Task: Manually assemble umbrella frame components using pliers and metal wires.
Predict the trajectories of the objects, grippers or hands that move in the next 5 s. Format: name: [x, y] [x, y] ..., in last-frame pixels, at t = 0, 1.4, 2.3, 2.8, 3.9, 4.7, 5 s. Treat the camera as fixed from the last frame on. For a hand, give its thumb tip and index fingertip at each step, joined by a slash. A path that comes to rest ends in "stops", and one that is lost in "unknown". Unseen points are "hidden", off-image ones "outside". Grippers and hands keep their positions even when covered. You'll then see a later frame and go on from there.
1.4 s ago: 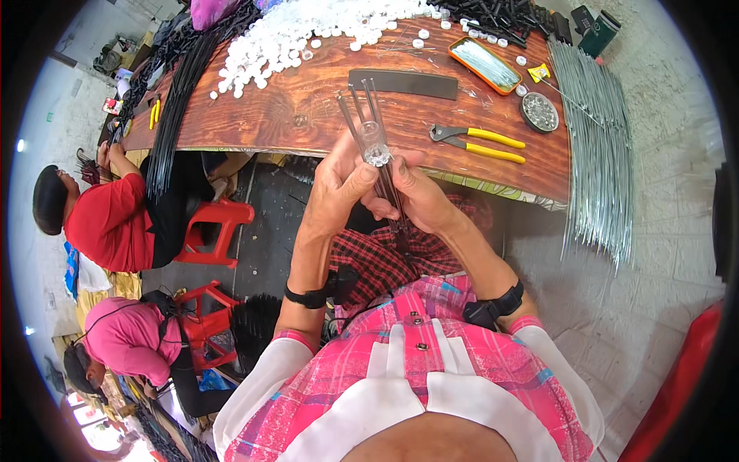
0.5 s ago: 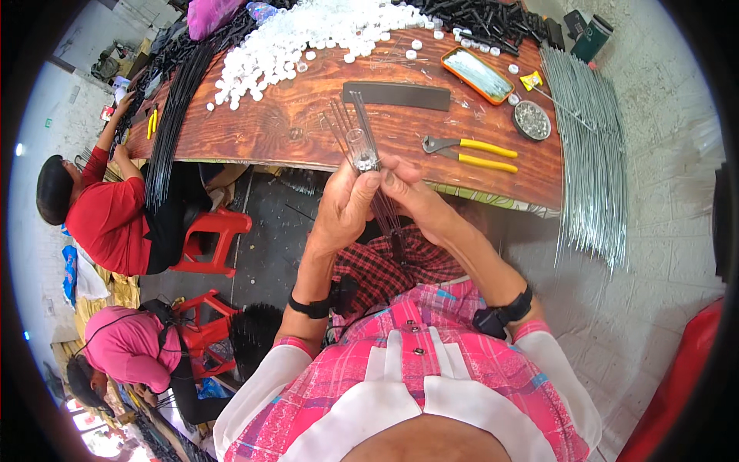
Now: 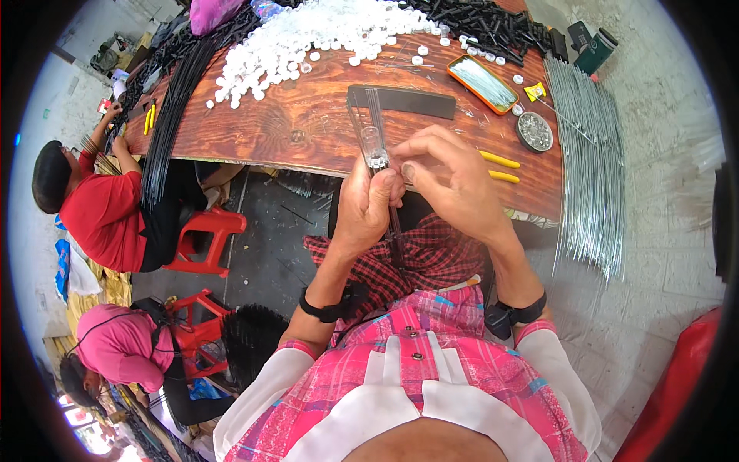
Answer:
umbrella rib bundle with clear plastic runner: [379, 167] [374, 169] [390, 165] [394, 177] [408, 163] [379, 165] [367, 174]
yellow-handled pliers: [494, 165] [470, 153] [451, 187] [459, 187] [473, 200] [456, 199] [448, 191]
left hand: [388, 169]/[394, 169] [380, 171]/[391, 138] [398, 165]/[406, 139] [382, 178]/[414, 139] [419, 173]/[418, 157] [387, 168]/[386, 136] [367, 180]/[383, 136]
right hand: [410, 165]/[406, 152] [473, 167]/[487, 165] [444, 199]/[465, 218] [453, 195]/[471, 213] [463, 203]/[479, 228] [451, 194]/[458, 215] [450, 195]/[450, 209]

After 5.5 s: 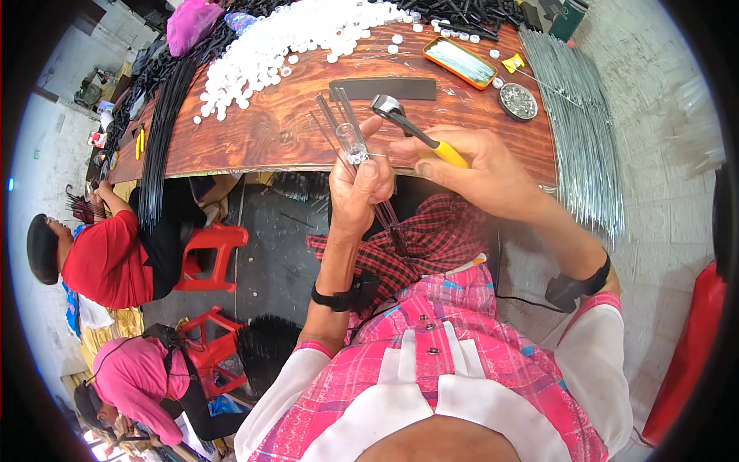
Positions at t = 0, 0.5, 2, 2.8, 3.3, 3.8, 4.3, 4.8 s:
umbrella rib bundle with clear plastic runner: [359, 163] [362, 164] [376, 153] [370, 153] [360, 162] [354, 158] [348, 167] [369, 167]
yellow-handled pliers: [430, 142] [422, 148] [446, 129] [444, 135] [424, 170] [401, 188] [406, 189] [434, 200]
left hand: [370, 160]/[375, 120] [378, 160]/[377, 119] [390, 150]/[389, 120] [383, 149]/[387, 121] [361, 166]/[387, 123] [351, 157]/[362, 123] [352, 174]/[365, 135] [377, 176]/[391, 154]
right hand: [422, 171]/[407, 155] [417, 172]/[397, 158] [463, 145]/[454, 123] [455, 149]/[451, 136] [419, 193]/[434, 178] [389, 202]/[405, 196] [394, 204]/[413, 196] [437, 208]/[449, 225]

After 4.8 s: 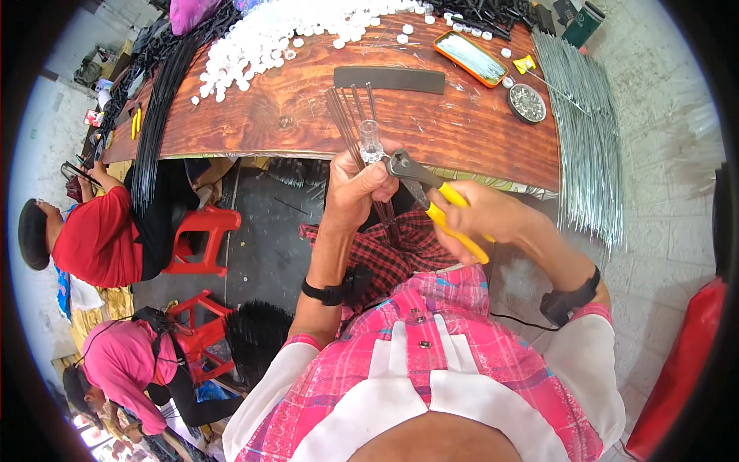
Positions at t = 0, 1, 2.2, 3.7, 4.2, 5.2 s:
umbrella rib bundle with clear plastic runner: [372, 159] [383, 152] [381, 153] [373, 142] [389, 140] [414, 148]
yellow-handled pliers: [438, 199] [455, 191] [446, 176] [510, 123] [523, 95] [468, 116]
left hand: [380, 169]/[395, 147] [390, 155]/[409, 132] [387, 157]/[407, 134] [372, 146]/[396, 119] [384, 146]/[414, 124] [418, 149]/[434, 126]
right hand: [441, 207]/[451, 224] [476, 170]/[459, 215] [466, 216]/[447, 205] [492, 148]/[498, 149] [529, 109]/[534, 107] [442, 149]/[439, 151]

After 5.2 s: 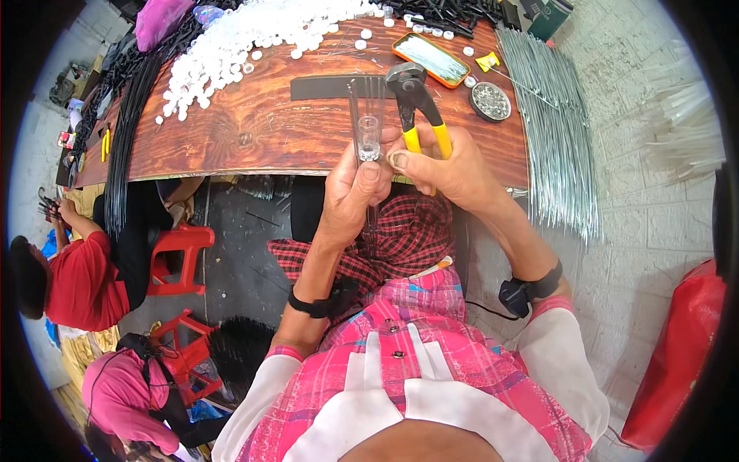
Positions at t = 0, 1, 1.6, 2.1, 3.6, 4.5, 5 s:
umbrella rib bundle with clear plastic runner: [368, 159] [364, 161] [369, 161] [369, 161] [360, 163] [353, 161] [343, 159]
yellow-handled pliers: [423, 121] [416, 167] [428, 128] [428, 128] [413, 127] [417, 182] [409, 175]
left hand: [371, 161]/[390, 134] [383, 158]/[386, 162] [385, 166]/[389, 133] [384, 168]/[389, 135] [365, 166]/[380, 132] [365, 162]/[374, 139] [353, 159]/[366, 147]
right hand: [397, 159]/[395, 160] [405, 172]/[412, 157] [397, 155]/[387, 150] [396, 155]/[383, 145] [389, 154]/[381, 158] [423, 199]/[426, 202] [414, 191]/[422, 200]

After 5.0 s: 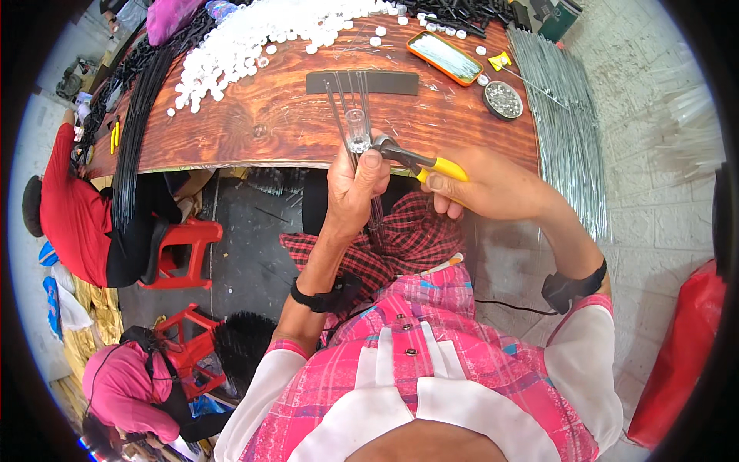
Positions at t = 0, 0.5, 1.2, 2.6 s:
umbrella rib bundle with clear plastic runner: [360, 151] [367, 153] [344, 150] [263, 207]
yellow-handled pliers: [426, 167] [434, 164] [424, 154] [451, 126]
left hand: [371, 151]/[383, 141] [379, 152]/[388, 146] [329, 146]/[369, 139] [153, 211]/[158, 203]
right hand: [431, 184]/[438, 194] [440, 181]/[450, 188] [432, 169]/[445, 171] [401, 239]/[390, 221]

